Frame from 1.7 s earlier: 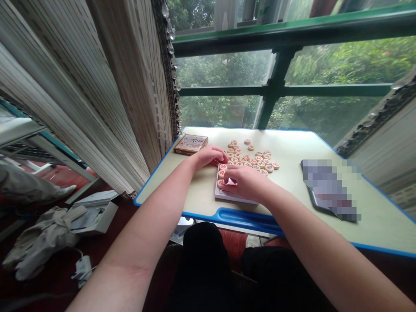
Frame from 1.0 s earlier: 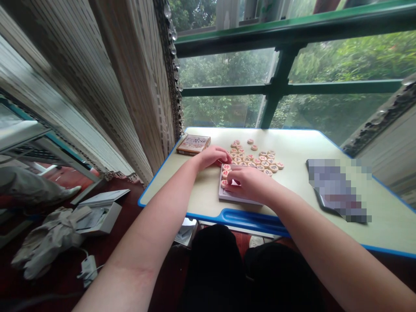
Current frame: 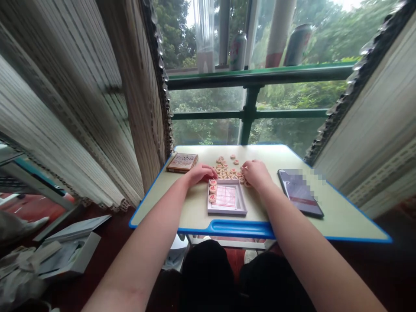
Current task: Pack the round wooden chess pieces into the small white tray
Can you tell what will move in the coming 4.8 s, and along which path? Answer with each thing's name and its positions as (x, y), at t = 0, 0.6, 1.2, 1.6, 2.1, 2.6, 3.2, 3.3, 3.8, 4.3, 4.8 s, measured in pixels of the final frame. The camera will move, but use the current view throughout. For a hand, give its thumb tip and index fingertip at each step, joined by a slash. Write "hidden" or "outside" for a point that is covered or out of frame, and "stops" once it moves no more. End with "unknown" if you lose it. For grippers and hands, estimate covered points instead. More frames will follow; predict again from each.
left hand: (213, 175)/(217, 176) (217, 170)/(220, 167) (218, 168)/(222, 165) (216, 161)/(221, 167) (213, 159)/(219, 167) (214, 159)/(220, 168) (210, 155)/(216, 163) (210, 155)/(216, 163) (217, 158)/(220, 162) (226, 159)/(226, 162) (223, 159)/(224, 157)
right hand: (244, 168)/(243, 168) (232, 169)/(230, 167) (243, 168)/(238, 164) (252, 171)/(246, 165) (249, 168)/(241, 164) (244, 169)/(238, 169) (235, 165)/(232, 166) (236, 164)/(234, 164) (233, 166)/(230, 165) (231, 167)/(228, 167) (235, 167)/(230, 166)

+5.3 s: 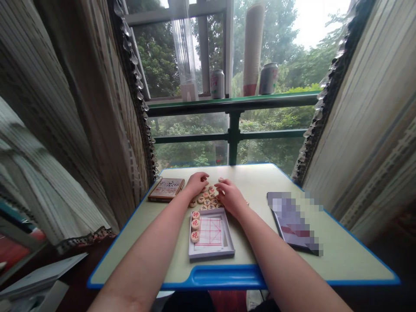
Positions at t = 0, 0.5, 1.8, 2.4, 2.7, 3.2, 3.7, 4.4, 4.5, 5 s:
left hand: (208, 182)/(210, 177) (190, 201)/(187, 195) (194, 207)/(195, 209) (189, 207)/(199, 208) (189, 207)/(199, 209) (188, 208)/(198, 210) (194, 207)/(197, 201) (195, 215)/(198, 207) stops
right hand: (219, 190)/(212, 186) (210, 195)/(205, 191) (207, 211)/(205, 208) stops

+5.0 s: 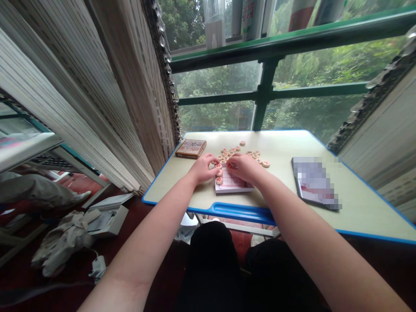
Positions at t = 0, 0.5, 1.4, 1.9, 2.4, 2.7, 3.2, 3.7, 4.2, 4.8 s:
left hand: (218, 169)/(220, 164) (216, 168)/(219, 162) (215, 165)/(218, 162) (216, 165)/(218, 164) (211, 163)/(218, 164) stops
right hand: (229, 168)/(226, 167) (229, 168)/(226, 167) (221, 181)/(219, 181) (222, 182)/(218, 183) (222, 181)/(219, 180) (219, 183)/(218, 182) (221, 180)/(218, 179) (221, 182)/(219, 181) (221, 181)/(220, 181) (227, 166)/(225, 167)

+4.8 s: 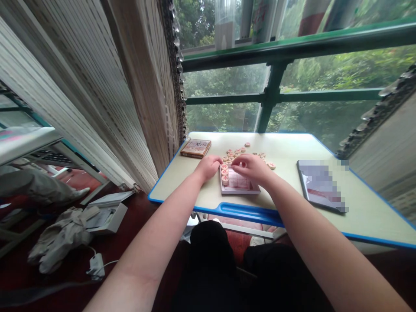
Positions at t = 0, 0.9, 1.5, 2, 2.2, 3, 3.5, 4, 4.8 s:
round wooden chess piece with red character: hidden hidden hidden (218, 165) (216, 159) (228, 160) (237, 161) (237, 180) (235, 182)
left hand: (217, 163)/(224, 165) (213, 171)/(220, 164) (218, 168)/(219, 162) (221, 167)/(221, 163) (217, 161)/(216, 156) (229, 166)/(227, 150) (223, 156)/(224, 152) (217, 150)/(222, 158) (222, 155)/(225, 159)
right hand: (234, 166)/(232, 168) (243, 161)/(242, 162) (244, 159)/(242, 161) (242, 161)/(241, 162) (244, 162)/(240, 162) (233, 160)/(231, 162) (239, 161)/(233, 160) (239, 183)/(236, 183) (240, 183)/(236, 182)

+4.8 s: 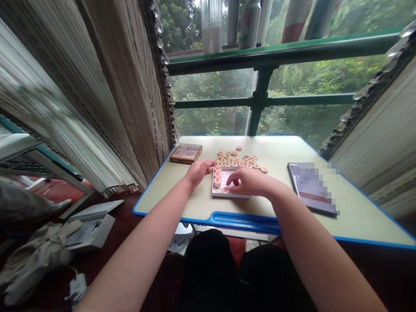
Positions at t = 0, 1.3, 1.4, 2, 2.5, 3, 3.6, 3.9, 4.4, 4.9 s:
round wooden chess piece with red character: (227, 188) (218, 191) stops
left hand: (212, 160)/(216, 164) (212, 157)/(213, 166) (211, 156)/(213, 166) (213, 159)/(214, 166) (214, 165)/(216, 167) (207, 171)/(212, 163) (210, 148)/(219, 143) (210, 156)/(219, 153) (213, 159)/(223, 158) (214, 159)/(222, 158)
right hand: (232, 190)/(228, 188) (224, 192)/(222, 191) (223, 192)/(221, 192) (238, 165)/(235, 166) (246, 156)/(241, 156) (238, 159)/(232, 159) (238, 159)/(234, 160) (236, 158)/(231, 159) (242, 153)/(237, 150) (238, 155)/(237, 152)

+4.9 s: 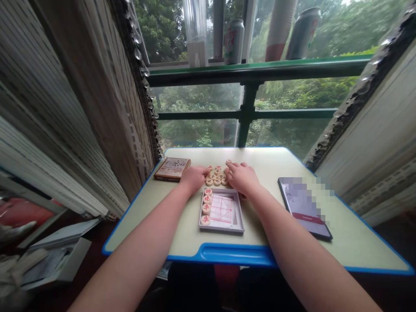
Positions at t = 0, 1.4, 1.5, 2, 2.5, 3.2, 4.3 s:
round wooden chess piece with red character: hidden (222, 175) (221, 174) (221, 187) (214, 186) (217, 198) (215, 194)
left hand: (202, 175)/(211, 174) (205, 171)/(206, 172) (204, 171)/(205, 171) (199, 168)/(205, 162) (207, 168)/(211, 166) (206, 174)/(212, 175) (205, 177)/(209, 177)
right hand: (228, 170)/(226, 166) (223, 173)/(220, 172) (222, 171)/(219, 170) (223, 190)/(221, 190) (216, 187)/(212, 185) (218, 199)/(216, 195) (218, 194)/(216, 192)

